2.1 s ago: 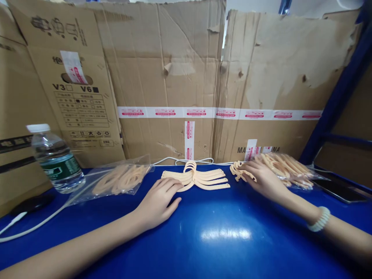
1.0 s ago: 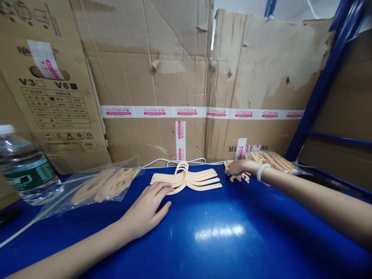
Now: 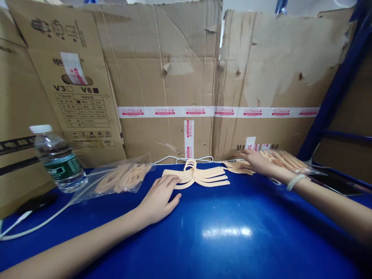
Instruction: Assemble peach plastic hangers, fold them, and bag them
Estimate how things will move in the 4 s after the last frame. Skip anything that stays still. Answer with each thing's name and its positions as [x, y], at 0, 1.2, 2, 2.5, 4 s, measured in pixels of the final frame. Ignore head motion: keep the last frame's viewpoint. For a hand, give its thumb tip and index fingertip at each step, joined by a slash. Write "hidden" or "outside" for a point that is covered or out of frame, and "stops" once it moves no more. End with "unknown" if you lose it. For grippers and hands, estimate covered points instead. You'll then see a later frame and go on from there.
peach plastic hanger body: [194, 180] [195, 178] [194, 185] [195, 187] [196, 188]
peach hanger end piece: hidden [241, 167] [242, 177] [241, 178] [251, 188]
left hand: [179, 193]/[182, 182] [176, 189]/[179, 192] [177, 193]/[183, 194] stops
right hand: [239, 164]/[234, 157] [233, 182]/[232, 178] [233, 185]/[234, 189] [234, 189]/[239, 192] [250, 188]/[248, 187]

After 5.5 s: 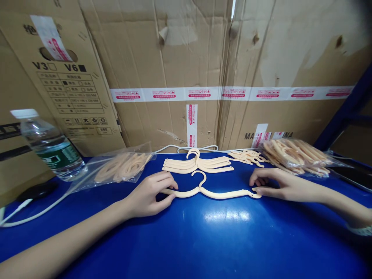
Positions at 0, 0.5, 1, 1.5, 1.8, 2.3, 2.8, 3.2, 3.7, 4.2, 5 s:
peach plastic hanger body: [197, 167] [197, 167] [197, 167] [197, 167] [197, 167] [197, 167] [197, 167] [197, 167] [197, 167] [197, 168] [197, 178]
peach hanger end piece: hidden hidden hidden hidden hidden hidden hidden hidden [249, 151] [250, 140] [256, 171]
left hand: [173, 193]/[178, 193] [173, 190]/[177, 192] [173, 189]/[176, 191] [172, 188]/[176, 191] [172, 188]/[176, 191] [172, 188]/[176, 190] [172, 185]/[175, 186] [174, 176]/[179, 172] [177, 172]/[181, 170] [180, 170]/[181, 171] [180, 187]/[186, 185]
right hand: [254, 191]/[252, 191] [250, 186]/[253, 190] [249, 184]/[254, 189] [248, 182]/[254, 188] [248, 179]/[253, 185] [250, 175]/[254, 182] [250, 171]/[251, 177] [254, 154]/[249, 154] [243, 155]/[247, 156] [247, 156]/[251, 154] [249, 181]/[250, 184]

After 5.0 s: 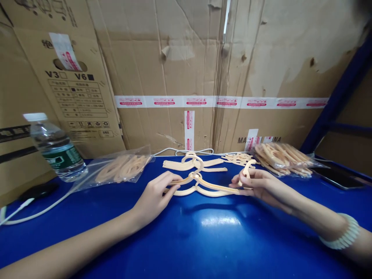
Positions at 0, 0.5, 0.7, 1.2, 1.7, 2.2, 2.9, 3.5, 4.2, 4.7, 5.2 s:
peach plastic hanger body: [194, 177] [195, 178] [196, 181] [195, 169] [193, 174] [197, 187] stops
peach hanger end piece: [246, 170] [243, 172] [246, 172] [253, 166] [254, 174] [252, 189] stops
left hand: [178, 185]/[183, 183] [178, 185]/[184, 185] [178, 186]/[184, 186] [180, 188]/[184, 185] [173, 183]/[175, 184] [173, 197]/[178, 195] [178, 200]/[183, 198] [177, 198]/[182, 196] [174, 191]/[178, 191] [172, 188]/[175, 191] [171, 185]/[175, 189]
right hand: [239, 178]/[241, 182] [236, 185]/[241, 187] [236, 184]/[243, 186] [239, 177]/[242, 177] [255, 176]/[251, 174] [253, 195]/[255, 194] [251, 188]/[249, 189] [255, 193]/[258, 191] [252, 186]/[248, 184] [249, 171]/[245, 170] [251, 168]/[248, 168]

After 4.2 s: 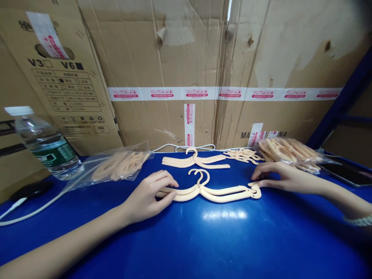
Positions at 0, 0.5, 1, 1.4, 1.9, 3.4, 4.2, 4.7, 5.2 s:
peach plastic hanger body: [195, 162] [195, 162] [195, 162] [195, 162] [195, 162] [195, 162] [194, 167] [197, 175] [198, 180]
peach hanger end piece: hidden hidden hidden hidden hidden [236, 147] [261, 158] [256, 167] [256, 167]
left hand: [173, 190]/[178, 189] [171, 186]/[174, 190] [170, 184]/[174, 187] [166, 181]/[173, 175] [165, 180]/[171, 178] [178, 166]/[181, 168] [176, 183]/[185, 178] [176, 185]/[184, 182] [177, 186]/[186, 184]
right hand: [257, 184]/[252, 181] [253, 168]/[249, 166] [256, 165]/[251, 165] [257, 162]/[255, 163] [258, 159]/[256, 162] [236, 144]/[243, 147] [246, 175]/[248, 177] [246, 175]/[247, 181] [245, 178]/[251, 184]

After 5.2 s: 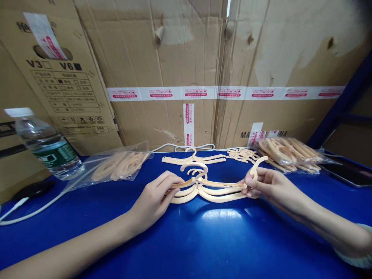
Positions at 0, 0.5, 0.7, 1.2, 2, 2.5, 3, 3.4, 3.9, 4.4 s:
peach plastic hanger body: [196, 181] [197, 171] [196, 170] [193, 169] [198, 185] [199, 179] [199, 179] [197, 180] stops
peach hanger end piece: [254, 168] [259, 165] [262, 167] [266, 157] [254, 183] [251, 177] stops
left hand: [176, 187]/[185, 184] [176, 188]/[186, 183] [177, 188]/[187, 183] [171, 185]/[176, 184] [169, 199]/[166, 207] [173, 194]/[173, 198] [178, 198]/[184, 182] [172, 192]/[181, 186] [175, 194]/[182, 179] [174, 190]/[181, 181]
right hand: [243, 179]/[249, 184] [244, 178]/[250, 183] [243, 179]/[252, 184] [264, 159]/[260, 161] [255, 192]/[260, 193] [254, 181]/[258, 183] [248, 186]/[242, 178] [243, 190]/[232, 181] stops

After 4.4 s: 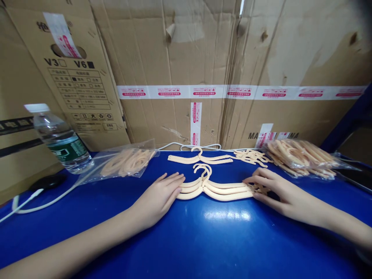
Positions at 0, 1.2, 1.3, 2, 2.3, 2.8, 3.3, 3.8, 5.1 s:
peach plastic hanger body: [199, 159] [199, 159] [199, 159] [199, 159] [199, 159] [199, 159] [199, 159] [199, 158] [201, 179]
peach hanger end piece: hidden hidden hidden hidden hidden hidden [246, 152] [246, 145] [259, 167]
left hand: [180, 189]/[187, 180] [170, 190]/[186, 186] [170, 190]/[186, 186] [172, 188]/[187, 185] [172, 187]/[186, 183] [171, 172]/[180, 166] [182, 166]/[186, 163] [185, 162]/[186, 163] [181, 185]/[191, 184]
right hand: [252, 193]/[240, 183] [257, 183]/[249, 182] [257, 182]/[249, 182] [257, 182]/[250, 182] [257, 181]/[251, 182] [258, 160]/[251, 160] [242, 156]/[242, 154] [247, 148]/[251, 148] [250, 181]/[251, 183]

